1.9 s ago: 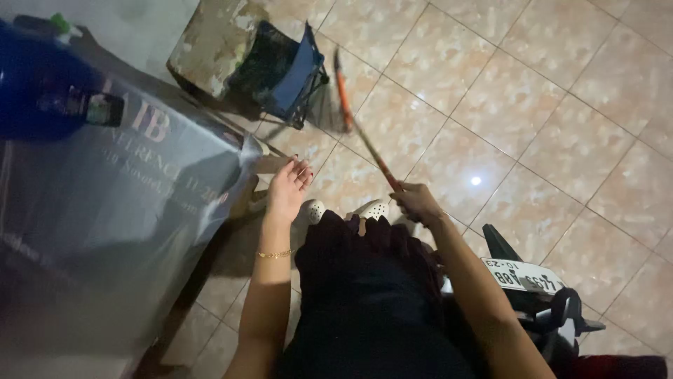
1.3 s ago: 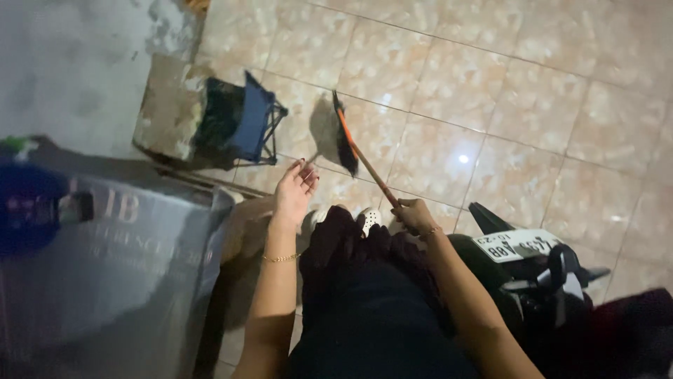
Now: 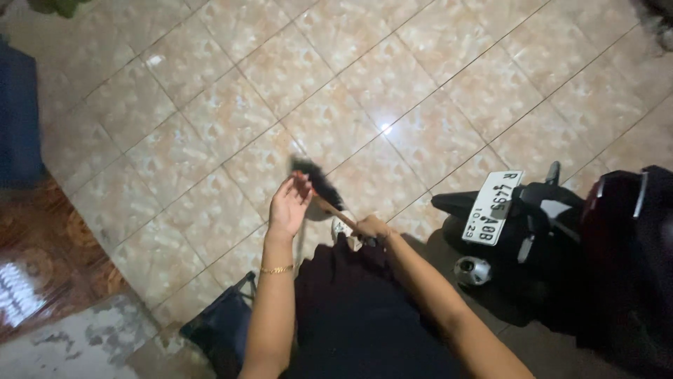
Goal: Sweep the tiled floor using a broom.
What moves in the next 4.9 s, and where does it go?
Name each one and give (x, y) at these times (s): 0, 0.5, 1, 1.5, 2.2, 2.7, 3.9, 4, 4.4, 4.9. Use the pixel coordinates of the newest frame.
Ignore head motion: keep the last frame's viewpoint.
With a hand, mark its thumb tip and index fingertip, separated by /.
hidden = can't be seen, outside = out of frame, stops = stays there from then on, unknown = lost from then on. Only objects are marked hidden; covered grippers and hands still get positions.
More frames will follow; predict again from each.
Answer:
orange broom with black bristles: (329, 207) (339, 150) (400, 127) (321, 146) (425, 69) (319, 151) (339, 161) (321, 168) (315, 167) (330, 250)
left hand: (290, 181)/(295, 175) (272, 176)/(277, 172) (271, 171)/(275, 168) (294, 125)/(295, 122) (291, 135)/(291, 133) (289, 134)/(289, 133) (291, 134)/(291, 131) (288, 138)/(290, 136) (278, 177)/(280, 171) (305, 293)/(303, 288)
right hand: (355, 233)/(359, 234) (392, 213)/(387, 212) (397, 181)/(399, 186) (394, 159)/(389, 161) (427, 115)/(433, 119) (387, 140)/(385, 147) (388, 167)/(385, 170) (390, 162)/(386, 167) (399, 163)/(394, 160) (396, 218)/(404, 215)

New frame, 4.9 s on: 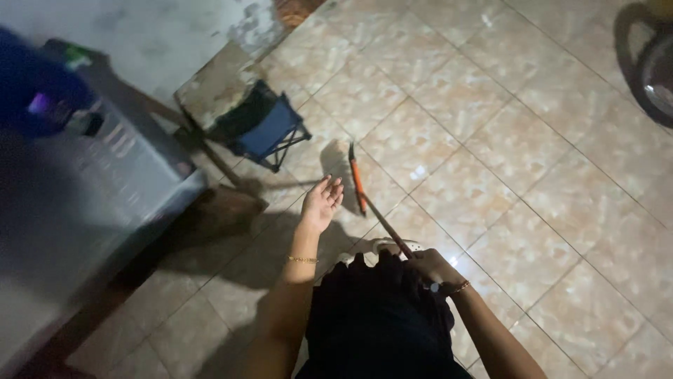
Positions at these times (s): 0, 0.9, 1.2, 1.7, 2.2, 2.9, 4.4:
orange broom with black bristles: (366, 200) (293, 248) (321, 182) (274, 272) (331, 209) (256, 291) (236, 291)
left hand: (325, 180)/(329, 178) (237, 254)/(242, 252) (235, 260)/(242, 255) (233, 249)/(237, 248) (219, 276)/(225, 271) (220, 277)/(223, 272) (214, 311)/(216, 303)
right hand: (406, 263)/(409, 271) (345, 256)/(343, 257) (345, 228)/(348, 228) (320, 270)/(320, 276) (367, 235)/(366, 233) (297, 286)/(302, 289) (283, 259)/(282, 266)

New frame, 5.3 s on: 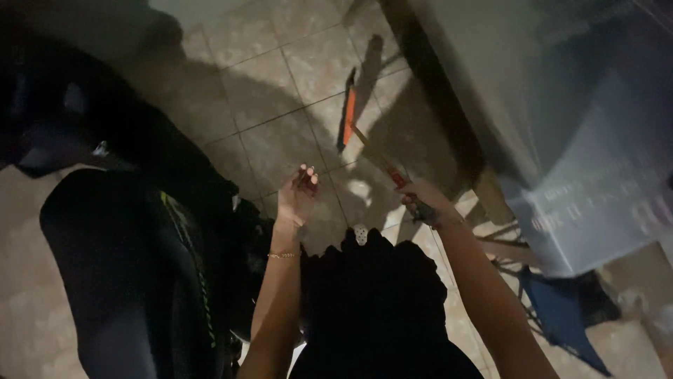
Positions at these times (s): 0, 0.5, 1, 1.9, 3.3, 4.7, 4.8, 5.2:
orange broom with black bristles: (360, 135) (335, 81) (332, 8) outside outside outside outside outside
left hand: (296, 169)/(303, 170) (259, 123)/(266, 120) (253, 6)/outside outside outside outside outside outside
right hand: (402, 186)/(402, 189) (385, 109)/(388, 116) (377, 30)/(392, 50) outside outside outside outside outside

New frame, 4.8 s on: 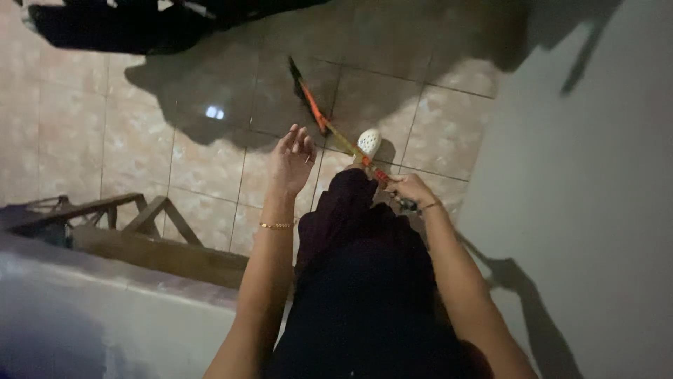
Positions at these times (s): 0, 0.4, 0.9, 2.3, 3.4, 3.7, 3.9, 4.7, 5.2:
orange broom with black bristles: (330, 126) (462, 53) (416, 33) (315, 30) (286, 111) (276, 154) (337, 195) (250, 146) (311, 138)
left hand: (289, 133)/(295, 129) (308, 80)/(313, 75) (257, 42)/(261, 37) (247, 152)/(241, 145) (329, 182)/(324, 178) (351, 193)/(344, 190) (350, 195)/(343, 192) (368, 205)/(359, 205) (323, 193)/(314, 191)
right hand: (388, 188)/(385, 181) (473, 157)/(473, 147) (429, 98)/(436, 103) (337, 39)/(342, 36) (312, 75)/(317, 68) (332, 102)/(335, 97) (360, 111)/(363, 108) (294, 107)/(297, 103) (311, 48)/(317, 38)

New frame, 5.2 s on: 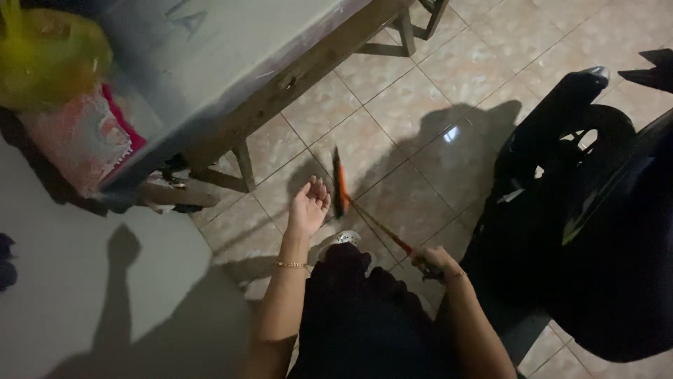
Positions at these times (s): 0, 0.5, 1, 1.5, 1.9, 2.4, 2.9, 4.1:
orange broom with black bristles: (354, 204) (421, 168) (291, 159) (331, 132) (350, 72) (287, 130) (387, 69) (419, 24)
left hand: (308, 184)/(313, 179) (291, 194)/(297, 191) (301, 147)/(306, 144) (255, 107)/(261, 103) (245, 86)/(250, 82) (247, 64)/(254, 60) (246, 66)/(251, 61) outside
right hand: (412, 252)/(415, 262) (415, 235)/(423, 228) (359, 227)/(350, 219) (376, 161)/(374, 169) (358, 130)/(357, 139) (311, 154)/(309, 154) (377, 108)/(373, 116) (430, 59)/(428, 66)

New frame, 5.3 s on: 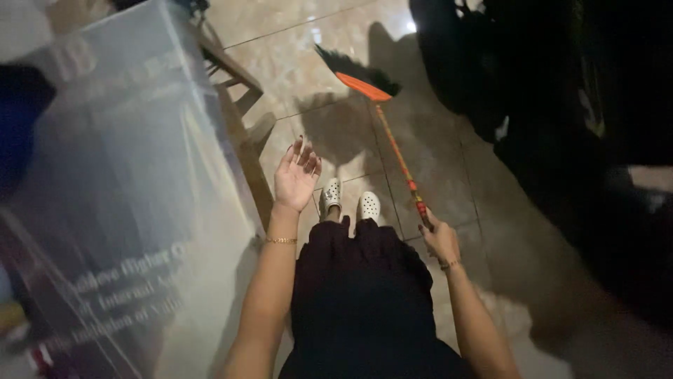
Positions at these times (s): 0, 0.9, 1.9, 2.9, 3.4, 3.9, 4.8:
orange broom with black bristles: (382, 118) (430, 153) (406, 216) (296, 139) (283, 26) (267, 70) (330, 69)
left hand: (291, 149)/(299, 142) (294, 119)/(307, 114) (243, 118)/(257, 109) (199, 112)/(207, 96) (210, 131)/(214, 115) (231, 100)/(233, 86) (232, 81)/(233, 64)
right hand: (419, 228)/(423, 211) (406, 185)/(403, 189) (396, 230)/(393, 233) (365, 172)/(362, 172) (339, 88)/(336, 86) (324, 86)/(331, 92) (395, 56)/(391, 62)

